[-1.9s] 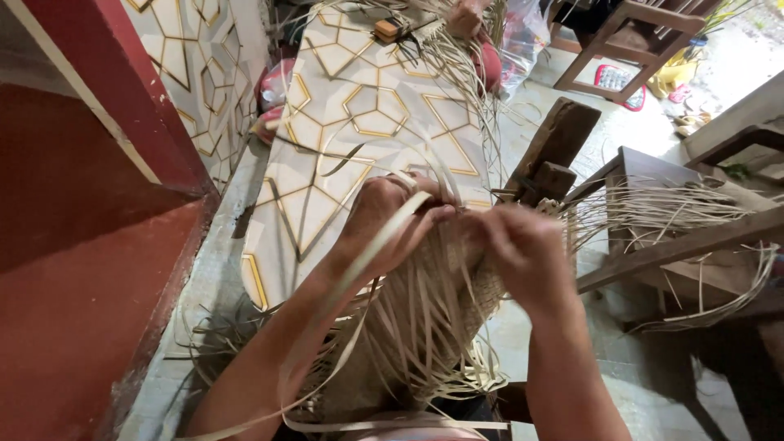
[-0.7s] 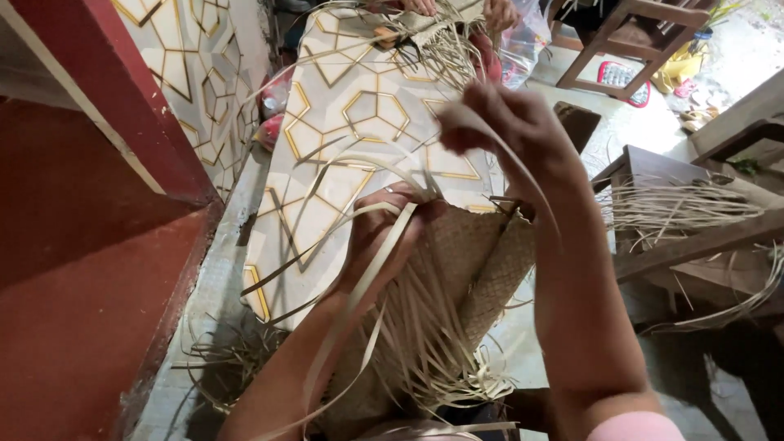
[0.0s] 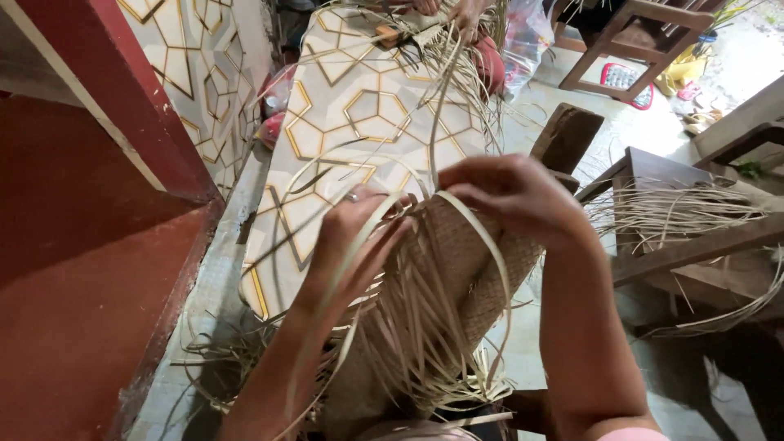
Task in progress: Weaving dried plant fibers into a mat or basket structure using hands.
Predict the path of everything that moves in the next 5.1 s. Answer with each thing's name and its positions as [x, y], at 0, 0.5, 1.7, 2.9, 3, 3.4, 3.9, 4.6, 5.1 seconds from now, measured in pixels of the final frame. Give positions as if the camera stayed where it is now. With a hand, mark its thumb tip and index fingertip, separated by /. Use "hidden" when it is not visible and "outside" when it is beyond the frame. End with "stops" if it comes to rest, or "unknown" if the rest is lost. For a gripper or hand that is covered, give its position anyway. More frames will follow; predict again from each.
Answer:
woven fiber mat with loose strands: [436, 292] [428, 303] [418, 309] [423, 304] [426, 304] [426, 312] [417, 319] [413, 321] [420, 317]
left hand: [408, 217]/[406, 214] [408, 225]/[392, 224] [366, 235]/[377, 226] [410, 222]/[415, 218] [402, 218]/[406, 228] [397, 242]/[409, 237] [410, 226]/[412, 238] [409, 225]/[415, 226] [419, 221]/[416, 215]
right hand: [443, 193]/[436, 189] [417, 206]/[428, 212] [396, 224]/[429, 227] [403, 105]/[401, 107] [432, 142]/[422, 116] [400, 213]/[403, 208] [414, 270]/[419, 260] [428, 244]/[428, 253] [424, 198]/[432, 186]

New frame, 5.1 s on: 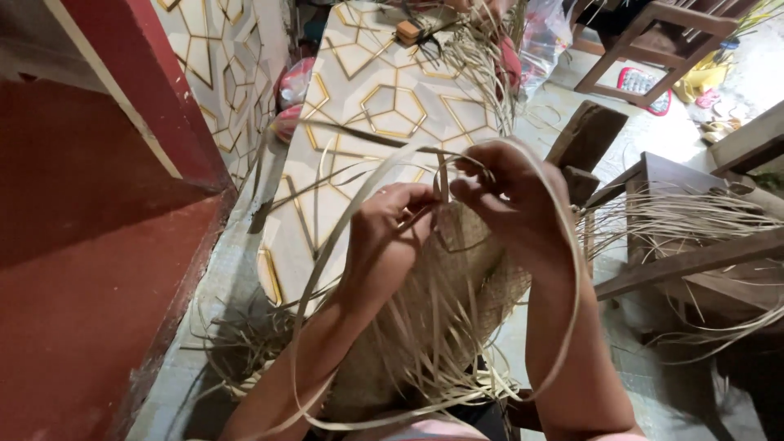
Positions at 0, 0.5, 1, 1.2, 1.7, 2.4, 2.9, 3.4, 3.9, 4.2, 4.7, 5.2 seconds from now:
woven fiber mat with loose strands: [437, 304] [433, 305] [433, 307] [441, 307] [440, 298] [444, 299] [442, 303] [443, 297] [449, 295] [444, 304] [453, 297] [450, 296]
left hand: [439, 211]/[437, 205] [433, 206]/[443, 206] [444, 209]/[449, 203] [452, 218]/[446, 223] [455, 206]/[456, 206] [452, 203]/[453, 201] [464, 200]/[464, 198] [468, 211]/[456, 225] [477, 202]/[472, 211] [467, 206]/[454, 209] [435, 210]/[449, 213] [462, 186]/[451, 200]
right hand: [447, 187]/[455, 176] [452, 249]/[464, 255] [463, 234]/[460, 232] [463, 194]/[468, 193] [466, 186]/[482, 197] [484, 214]/[478, 197] [488, 208]/[493, 192] [469, 162]/[458, 148] [498, 174]/[478, 152] [510, 250]/[492, 188] [622, 432]/[664, 338] [654, 235]/[642, 247]

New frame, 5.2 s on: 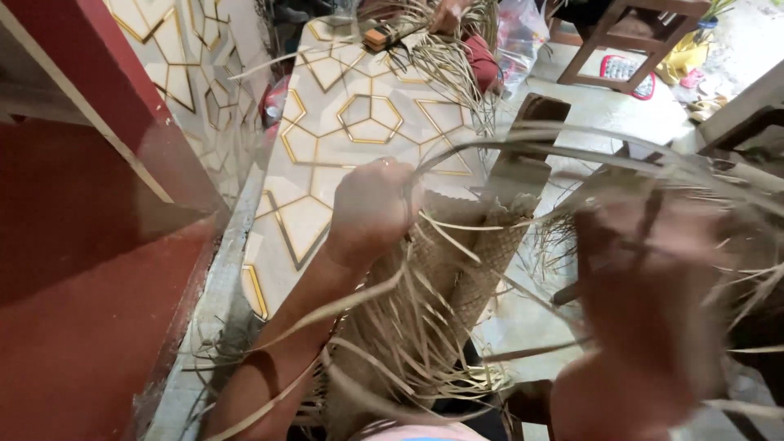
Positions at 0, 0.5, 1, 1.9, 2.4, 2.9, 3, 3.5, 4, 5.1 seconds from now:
left hand: [418, 183]/[409, 198] [429, 116]/[421, 125] [314, 47]/[314, 51] [444, 193]/[429, 195] [437, 217]/[432, 218] [424, 212]/[393, 189] [435, 210]/[428, 203] [437, 200]/[439, 194] [390, 214]/[394, 213] [386, 220]/[366, 193]
right hand: [591, 214]/[585, 227] [412, 287]/[386, 277] [527, 352]/[508, 340] [452, 205]/[450, 215] [441, 195]/[434, 195] [430, 196]/[422, 187] [428, 185]/[421, 186] [418, 141]/[419, 141] [415, 201]/[418, 197] [495, 182]/[474, 163]

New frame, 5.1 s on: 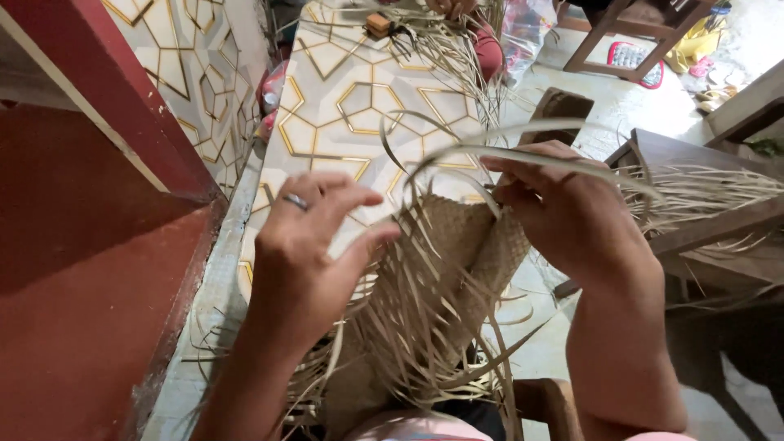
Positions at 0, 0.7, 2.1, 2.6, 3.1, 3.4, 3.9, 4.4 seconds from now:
woven fiber mat with loose strands: [425, 292] [433, 297] [416, 303] [416, 304] [408, 309] stops
left hand: [389, 229]/[368, 201] [438, 164]/[444, 159] [379, 212]/[359, 187] [428, 207]/[419, 219] [428, 209]/[419, 219] [403, 217]/[402, 214] [376, 222]/[384, 213] [398, 209]/[403, 196]
right hand: [505, 187]/[483, 166] [425, 211]/[431, 210] [432, 202]/[431, 206] [430, 209]/[435, 203] [426, 215]/[417, 218] [411, 186]/[408, 185] [415, 206]/[408, 197] [417, 207]/[409, 197]

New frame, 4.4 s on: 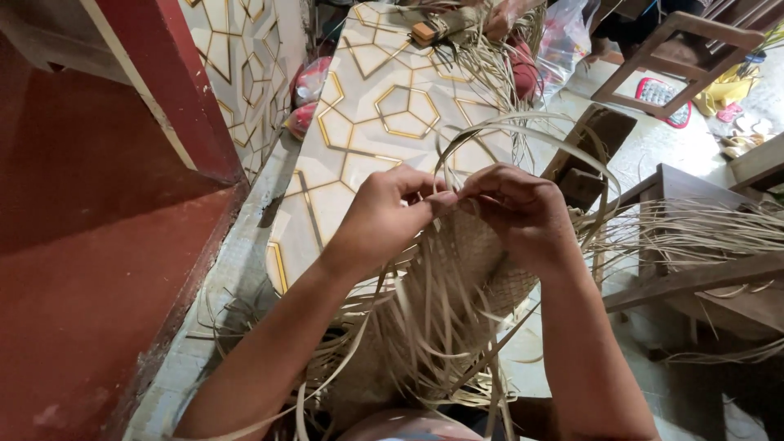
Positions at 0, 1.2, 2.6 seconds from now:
left hand: [447, 202]/[451, 191] [426, 214]/[436, 222] [454, 216]/[455, 218]
right hand: [465, 203]/[459, 192] [489, 208]/[473, 189] [459, 237]/[477, 255]

